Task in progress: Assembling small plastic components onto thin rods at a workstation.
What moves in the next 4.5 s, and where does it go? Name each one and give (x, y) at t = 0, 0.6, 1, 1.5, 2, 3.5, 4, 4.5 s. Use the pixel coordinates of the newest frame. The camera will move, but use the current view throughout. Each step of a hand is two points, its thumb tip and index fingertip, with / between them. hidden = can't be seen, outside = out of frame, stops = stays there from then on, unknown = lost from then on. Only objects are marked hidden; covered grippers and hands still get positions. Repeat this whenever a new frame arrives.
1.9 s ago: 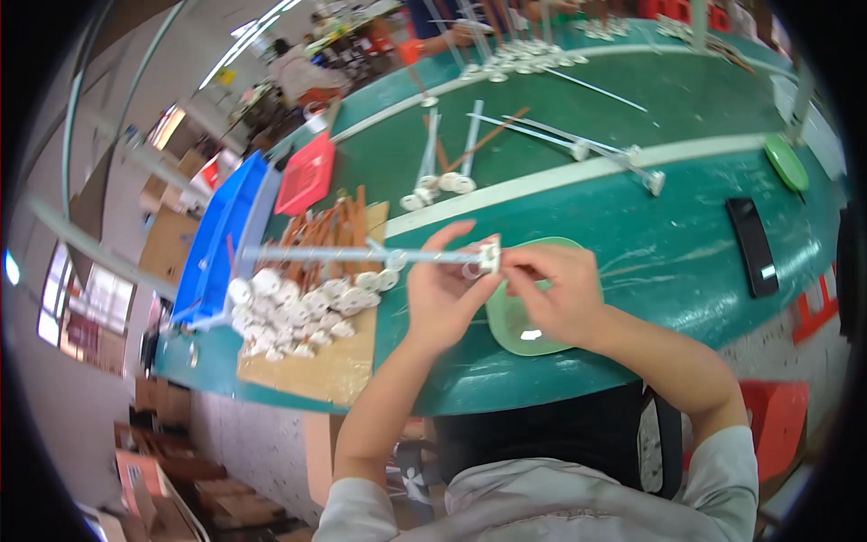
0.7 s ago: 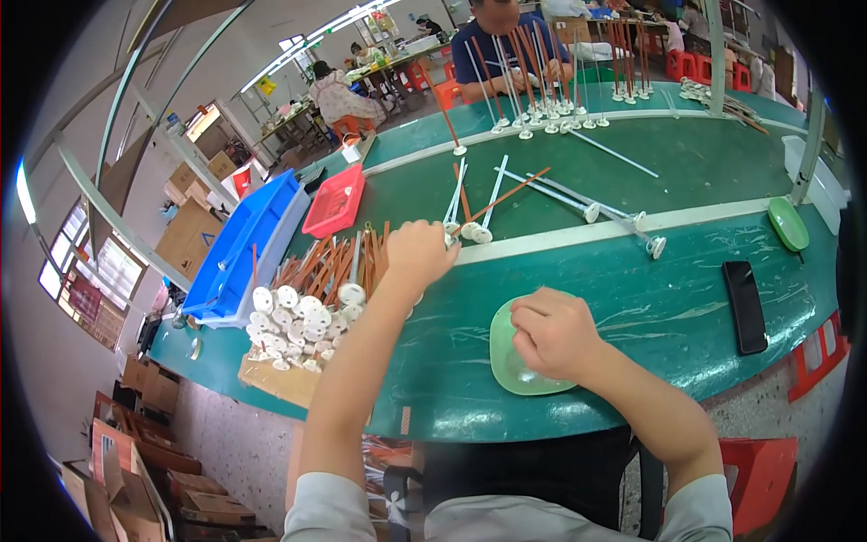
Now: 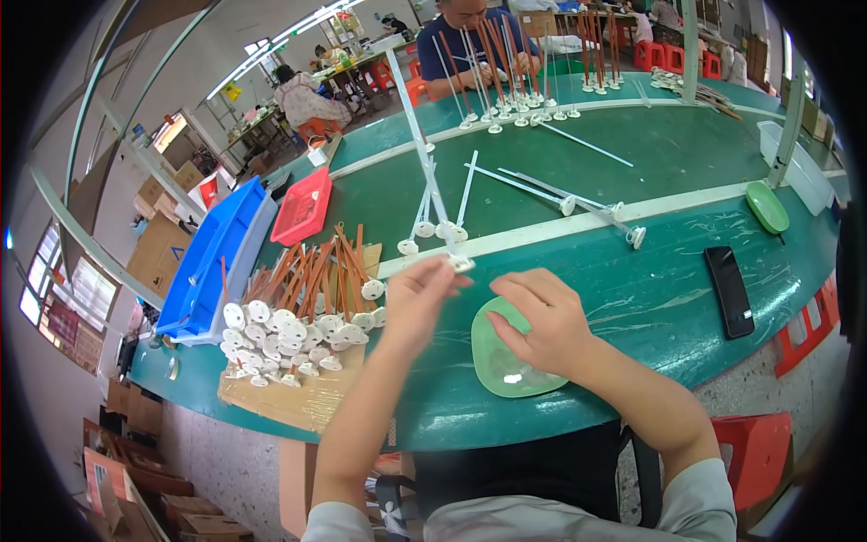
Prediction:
white LED strip with round white base: (427, 165) (434, 252) (433, 251) (402, 261) (409, 260) (410, 268) (413, 267) (400, 278)
left hand: (450, 266)/(457, 261) (482, 332)/(489, 289) (473, 329)/(482, 285) (472, 308)/(462, 280) (479, 315)/(469, 285) (453, 305)/(449, 277) (452, 306)/(451, 279) (450, 314)/(448, 278)
right hand: (499, 308)/(499, 293) (503, 328)/(499, 315) (498, 322)/(491, 312) (512, 355)/(503, 350) (515, 354)/(504, 351) (499, 326)/(490, 311) (500, 319)/(495, 310) (499, 315)/(496, 309)

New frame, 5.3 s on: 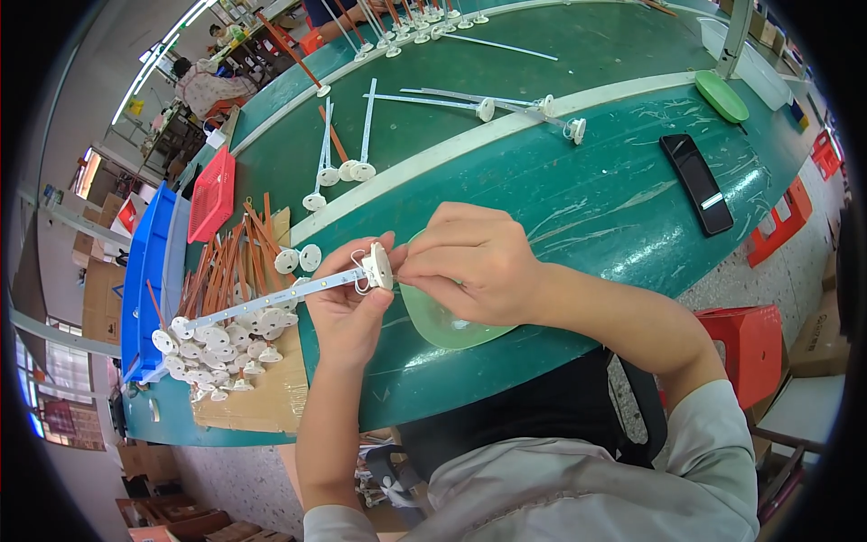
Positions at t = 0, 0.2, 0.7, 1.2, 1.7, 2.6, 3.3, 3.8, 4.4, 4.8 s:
white LED strip with round white base: (282, 297) (281, 302) (288, 276) (282, 283) (282, 276) (179, 316) hidden hidden hidden hidden
white LED strip with round white base: (322, 161) (322, 161) (322, 161) (322, 161) (322, 161) (322, 161) (320, 152) (335, 177) (328, 169) (338, 186)
left hand: (386, 289)/(366, 235) (398, 292)/(371, 238) (378, 319)/(375, 253) (394, 303)/(377, 247) (400, 281)/(380, 239) (193, 323)/(183, 311) (327, 198)/(324, 183) (369, 222)/(353, 206) (387, 268)/(402, 238) (409, 280)/(419, 244)
right hand: (416, 279)/(409, 271) (423, 281)/(408, 270) (412, 299)/(404, 286) (419, 286)/(410, 274) (417, 279)/(408, 273) (423, 263)/(429, 260) (424, 273)/(431, 269) (422, 247)/(416, 229) (416, 280)/(402, 269) (430, 264)/(415, 255)

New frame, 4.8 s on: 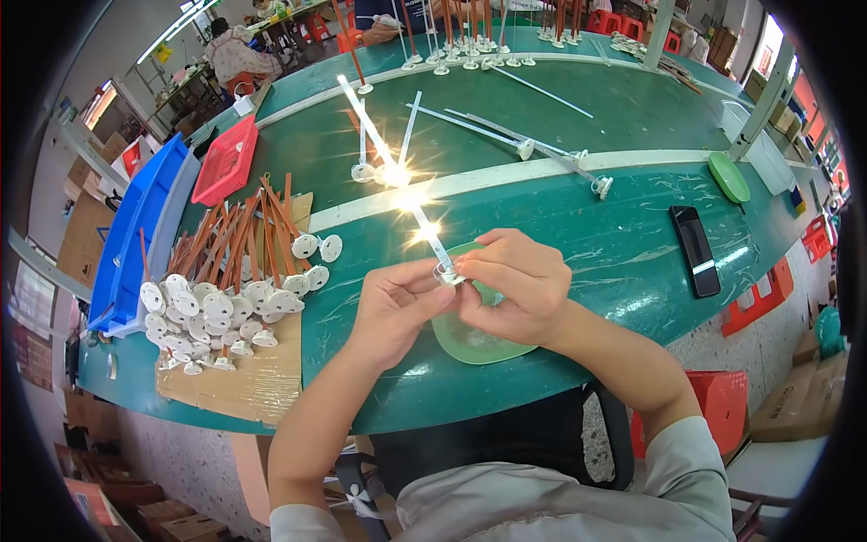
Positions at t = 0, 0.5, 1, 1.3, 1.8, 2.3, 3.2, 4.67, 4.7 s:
white LED strip with round white base: (397, 183) (393, 170) (369, 131) (372, 135) (376, 138) (385, 156) (329, 164) (340, 180) (339, 181)
left hand: (446, 289)/(458, 258) (432, 279)/(447, 250) (438, 299)/(443, 252) (426, 297)/(443, 260) (420, 299)/(449, 266) (440, 288)/(452, 245) (435, 272)/(423, 233) (425, 270)/(426, 237) (424, 270)/(425, 236)
right hand: (470, 278)/(464, 266) (465, 272)/(453, 257) (458, 284)/(458, 272) (459, 289)/(456, 278) (461, 292)/(458, 289) (464, 279)/(463, 267) (473, 304)/(470, 298) (457, 272)/(463, 255) (456, 272)/(463, 254)

